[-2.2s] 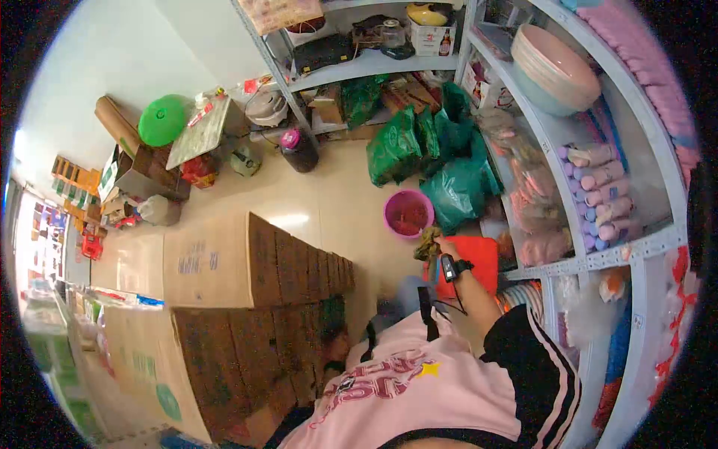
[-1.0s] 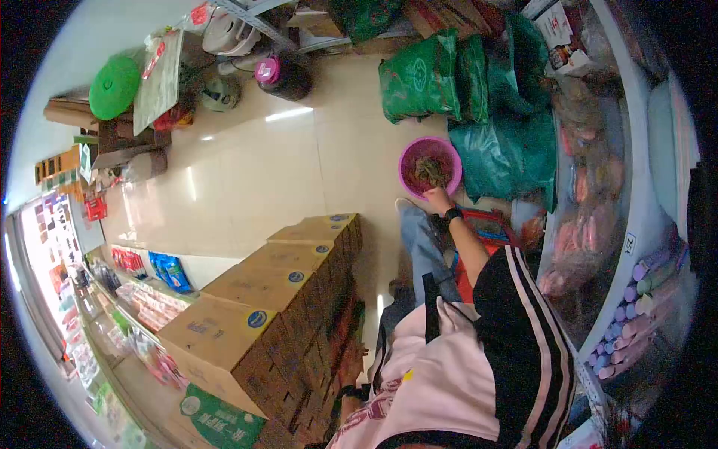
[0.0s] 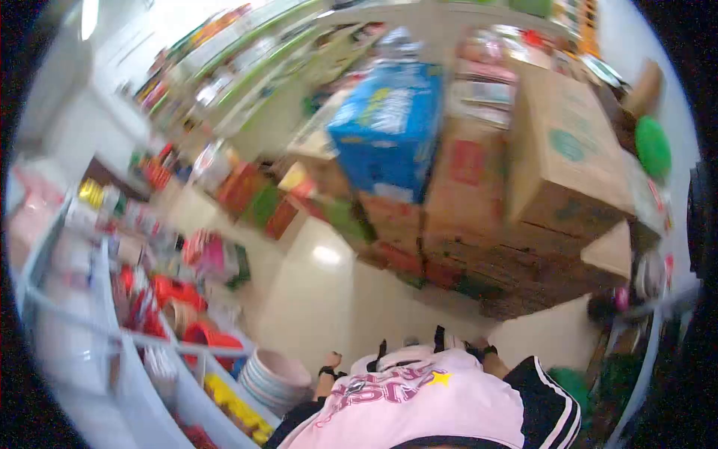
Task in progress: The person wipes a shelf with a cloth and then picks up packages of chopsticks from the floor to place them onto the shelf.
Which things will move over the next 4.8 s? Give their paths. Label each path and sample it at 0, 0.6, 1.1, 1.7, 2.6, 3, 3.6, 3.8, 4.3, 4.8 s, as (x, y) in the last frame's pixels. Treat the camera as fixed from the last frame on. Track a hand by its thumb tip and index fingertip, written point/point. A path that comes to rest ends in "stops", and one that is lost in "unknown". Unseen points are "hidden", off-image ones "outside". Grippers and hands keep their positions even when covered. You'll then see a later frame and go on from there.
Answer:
left hand: (340, 354)/(340, 352) (353, 376)/(356, 374) (247, 332)/(250, 333) (226, 343)/(230, 344) (229, 320)/(231, 321) (200, 299)/(202, 300) (196, 291)/(200, 293) (196, 286)/(199, 287) (189, 260)/(192, 263) (177, 263)/(182, 261)
right hand: (468, 346)/(472, 347) (403, 313)/(405, 314) (338, 267)/(339, 267) (282, 267)/(289, 267) (222, 250)/(228, 251) (221, 237)/(224, 239) (193, 243)/(193, 238) (189, 246)/(189, 242) (191, 247)/(189, 243) (180, 251)/(182, 251)

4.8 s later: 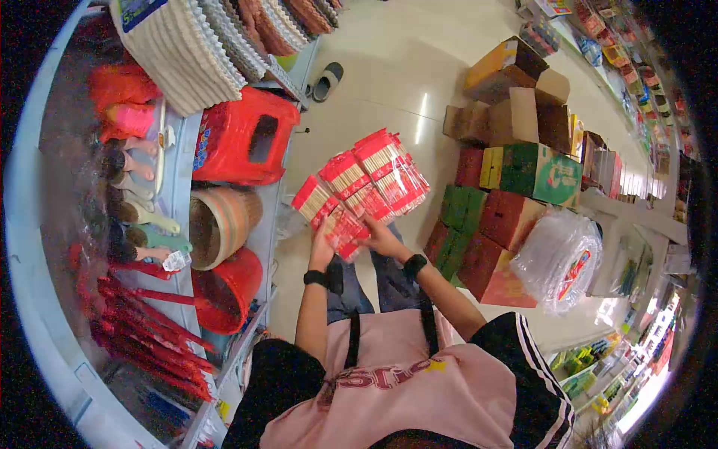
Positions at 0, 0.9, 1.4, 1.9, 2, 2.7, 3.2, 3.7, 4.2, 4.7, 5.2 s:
bunch of red chopstick packs: (329, 217) (322, 248) (325, 236) (329, 242) (326, 244) (327, 245) (317, 244) (335, 221) (270, 339) outside hidden
left hand: (323, 218)/(334, 212) (315, 246)/(309, 240) (316, 236)/(313, 229) (322, 241)/(325, 233) (314, 244)/(319, 235) (324, 244)/(316, 238) (314, 240)/(304, 235) (285, 232)/(302, 220) (212, 412)/(198, 378) outside unknown
right hand: (357, 236)/(359, 218) (407, 196)/(418, 179) (402, 211)/(414, 187) (366, 253)/(369, 242) (367, 242)/(372, 238) (377, 213)/(388, 198) (398, 208)/(407, 189) (395, 260)/(401, 226) (333, 356)/(332, 298) outside unknown

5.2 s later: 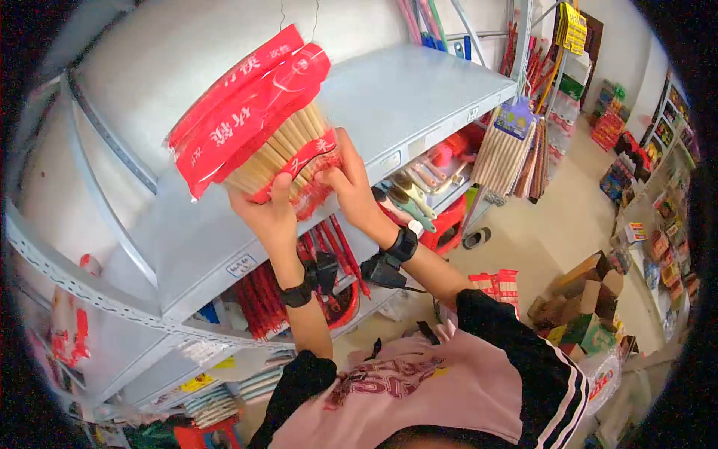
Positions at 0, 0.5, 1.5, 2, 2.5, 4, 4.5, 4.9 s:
bunch of red chopstick packs: (269, 135) (240, 146) (163, 285) (256, 137) (395, 64) (431, 52) (419, 44) (427, 35)
left hand: (283, 167)/(238, 156) (234, 172)/(213, 179) (172, 295)/(173, 287) (182, 280)/(167, 270) (200, 257)/(192, 246) (305, 164)/(309, 176) (322, 144)/(322, 158) (435, 103)/(428, 106)
right hand: (322, 170)/(320, 137) (288, 178)/(286, 154) (226, 304)/(206, 255) (280, 141)/(283, 124) (414, 65)/(423, 60) (446, 66)/(445, 62) (429, 48)/(436, 53) (440, 43)/(433, 42)

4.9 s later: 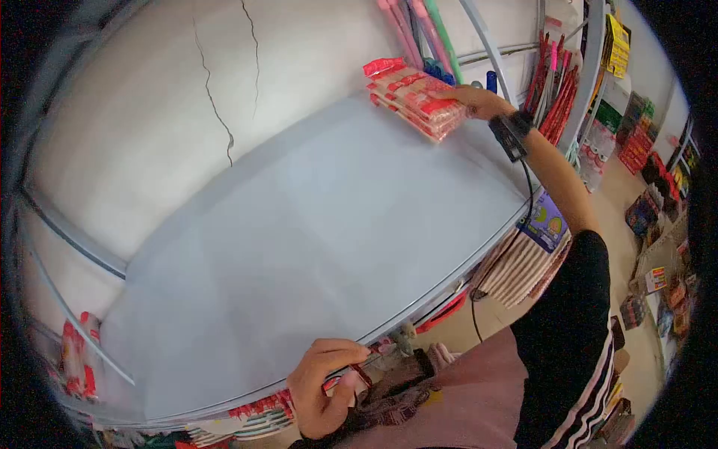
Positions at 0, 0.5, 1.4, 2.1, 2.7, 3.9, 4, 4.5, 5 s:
bunch of red chopstick packs: (413, 99) (422, 92) (422, 85) (412, 88) (421, 90) outside outside hidden hidden
left hand: (351, 377)/(346, 363) (318, 364)/(315, 349) (423, 75)/(430, 75) (424, 83)/(437, 84) (417, 75)/(429, 81) outside outside (452, 444)/(453, 441) (453, 418)/(448, 416)
right hand: (442, 100)/(431, 94) (437, 102)/(428, 90) (426, 90)/(430, 94) (436, 93)/(431, 87) (449, 79)/(444, 77) outside (558, 438)/(545, 431) outside (490, 438)/(485, 439)

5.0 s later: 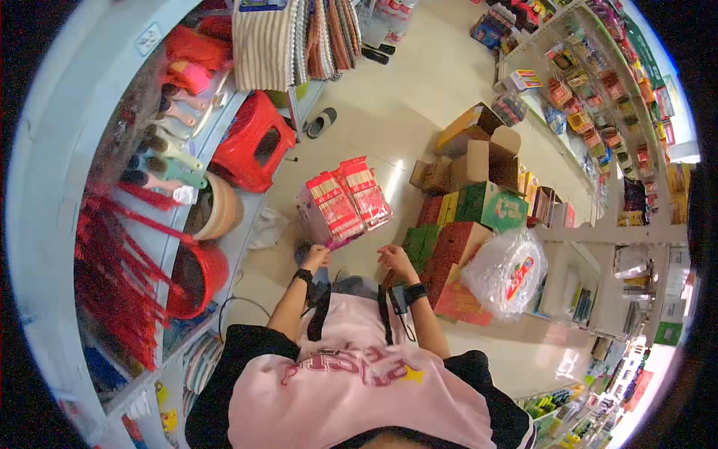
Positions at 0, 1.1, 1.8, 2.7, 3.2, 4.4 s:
bunch of red chopstick packs: (334, 207) (331, 201) (331, 198) (285, 240) (290, 233) (302, 202)
left hand: (329, 246)/(327, 248) (333, 214)/(322, 212) (325, 224)/(320, 216) (292, 247)/(289, 247) (294, 238)/(295, 239) (308, 227)/(304, 225)
right hand: (382, 249)/(378, 253) (373, 202)/(383, 193) (348, 213)/(353, 198) (338, 219)/(357, 204) (348, 214)/(355, 206) (321, 239)/(326, 212)

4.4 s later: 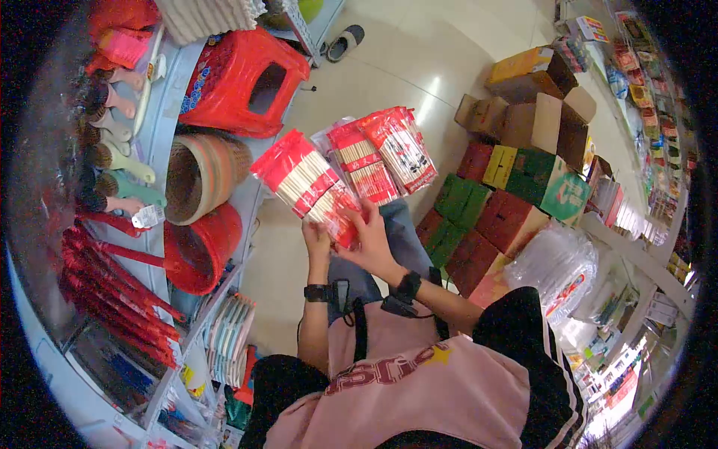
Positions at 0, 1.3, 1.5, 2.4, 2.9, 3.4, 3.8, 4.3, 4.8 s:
bunch of red chopstick packs: (311, 189) (256, 448) outside hidden hidden hidden hidden hidden hidden
left hand: (321, 217)/(317, 211) (280, 447)/(243, 436) outside/(148, 447) unknown
right hand: (338, 247)/(345, 210) outside/(221, 446) outside unknown

